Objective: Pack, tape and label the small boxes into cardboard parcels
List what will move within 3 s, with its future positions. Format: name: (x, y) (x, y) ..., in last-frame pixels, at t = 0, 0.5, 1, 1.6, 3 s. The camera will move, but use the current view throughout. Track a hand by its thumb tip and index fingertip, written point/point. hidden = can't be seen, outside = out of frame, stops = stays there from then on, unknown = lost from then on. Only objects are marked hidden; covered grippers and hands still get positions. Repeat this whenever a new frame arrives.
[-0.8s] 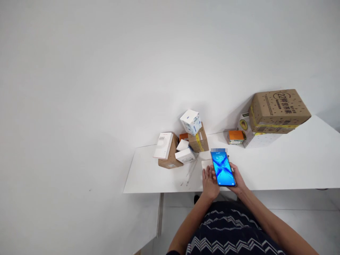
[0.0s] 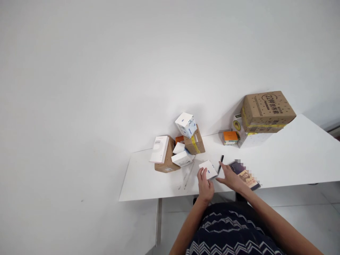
white and blue small box: (208, 170) (209, 168) (232, 130) (235, 131) (235, 131)
long flat white box: (182, 159) (182, 159) (182, 159) (183, 158) (205, 173)
left hand: (208, 182)/(207, 168) (204, 179)/(202, 172) (205, 183)/(203, 176) (182, 165)/(176, 155) (204, 180)/(201, 175)
right hand: (218, 177)/(219, 162) (209, 169)/(209, 159) (228, 133)/(234, 123) (224, 156)/(225, 149) (216, 177)/(215, 171)

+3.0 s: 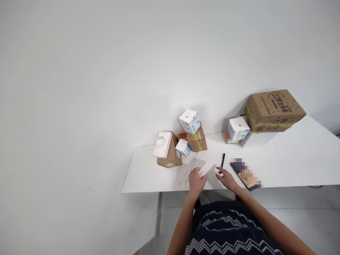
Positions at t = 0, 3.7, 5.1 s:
long flat white box: (206, 170) (203, 163) (203, 168)
left hand: (205, 176)/(203, 171) (201, 174)/(198, 168) (194, 176)/(186, 164)
right hand: (217, 174)/(216, 168) (210, 169)/(204, 159) (221, 170)/(216, 163)

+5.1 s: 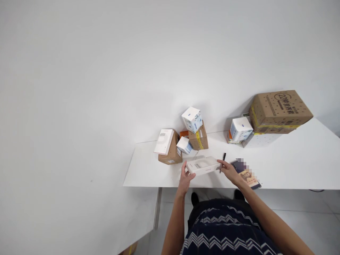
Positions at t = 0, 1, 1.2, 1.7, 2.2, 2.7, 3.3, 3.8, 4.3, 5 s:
black pen: (223, 161) (219, 161) (230, 158) (214, 165) (209, 166) (206, 165) (224, 160) (219, 161) stops
smartphone with picture case: (246, 174) (246, 174) (246, 174) (246, 174) (246, 174) (246, 174) (246, 174) (244, 171) (239, 169) (207, 180)
long flat white box: (203, 166) (205, 172) (205, 171) (206, 166) (206, 166) (208, 166) (210, 166) (210, 165) stops
left hand: (194, 174)/(186, 161) (196, 182)/(193, 170) (196, 181)/(195, 172) (199, 176)/(199, 164) (200, 175)/(199, 165) (200, 174)/(199, 165) (199, 174)/(199, 165) (199, 174)/(199, 165) (199, 174)/(199, 165) (204, 170)/(200, 168)
right hand: (221, 169)/(216, 162) (220, 166)/(221, 168) (225, 162)/(225, 163) (207, 165)/(207, 165) (205, 167)/(205, 168) (205, 167)/(205, 168) (226, 165)/(227, 168) (234, 170)/(239, 164) (240, 163)/(238, 162) (209, 172)/(199, 177)

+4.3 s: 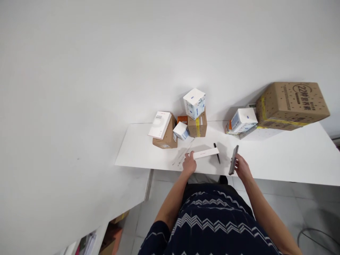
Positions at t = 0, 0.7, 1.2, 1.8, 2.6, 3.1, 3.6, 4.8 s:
smartphone with picture case: (234, 160) (203, 169) (204, 168) (225, 159) (246, 168) stops
long flat white box: (205, 154) (207, 153) (207, 153) (203, 154) (203, 156) (224, 141) (225, 129) (224, 129)
white and blue small box: (181, 131) (181, 131) (181, 131) (181, 131) (181, 131) (181, 131) (181, 131) (197, 159)
left hand: (193, 161)/(194, 152) (198, 158)/(195, 155) (197, 159)/(193, 156) (192, 162)/(193, 153) (194, 161)/(194, 154) (187, 157)/(185, 147) (189, 157)/(189, 149) (199, 166)/(190, 152)
right hand: (235, 155)/(233, 153) (205, 161)/(194, 165) (206, 160)/(195, 164) (228, 154)/(220, 152) (217, 158)/(214, 151) (231, 150)/(233, 147) (225, 142)/(230, 137) (210, 158)/(208, 159)

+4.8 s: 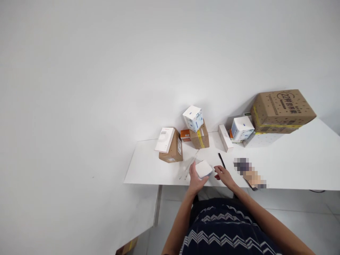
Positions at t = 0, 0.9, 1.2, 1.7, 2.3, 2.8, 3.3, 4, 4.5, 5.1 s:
black pen: (223, 162) (223, 162) (223, 162) (223, 162) (223, 162) (223, 162) (223, 162) (220, 159) (220, 159) (216, 165)
white and blue small box: (203, 170) (213, 182) (210, 173) (207, 170) (211, 175) (206, 170) (209, 169) (205, 166) stops
left hand: (206, 176)/(196, 163) (205, 174)/(205, 175) (208, 175)/(200, 165) (208, 178)/(200, 167) (200, 170)/(203, 173) (209, 179)/(200, 165) (209, 179)/(202, 166) (205, 176)/(193, 162) (209, 172)/(200, 159) (205, 168)/(196, 159)
right hand: (215, 168)/(214, 169) (217, 169)/(215, 175) (218, 163)/(213, 166) (216, 166)/(212, 166) (217, 167)/(216, 171) (214, 169)/(213, 171) (219, 162)/(216, 167) (220, 163)/(221, 164) (221, 163)/(223, 165) (207, 162)/(205, 161)

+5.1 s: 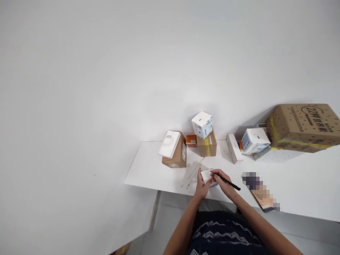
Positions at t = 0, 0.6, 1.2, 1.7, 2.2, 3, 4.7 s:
black pen: (226, 181) (223, 182) (220, 183) (217, 183) (229, 182) (228, 185) (228, 185)
smartphone with picture case: (261, 193) (261, 193) (261, 193) (261, 193) (261, 193) (257, 187) (215, 195)
left hand: (211, 180)/(201, 168) (205, 174)/(203, 170) stops
right hand: (214, 174)/(212, 173) (214, 178)/(213, 178) (212, 177)/(212, 178) (211, 177)/(212, 178) (227, 181)/(230, 185) (251, 190)/(257, 183) (218, 185)/(206, 188)

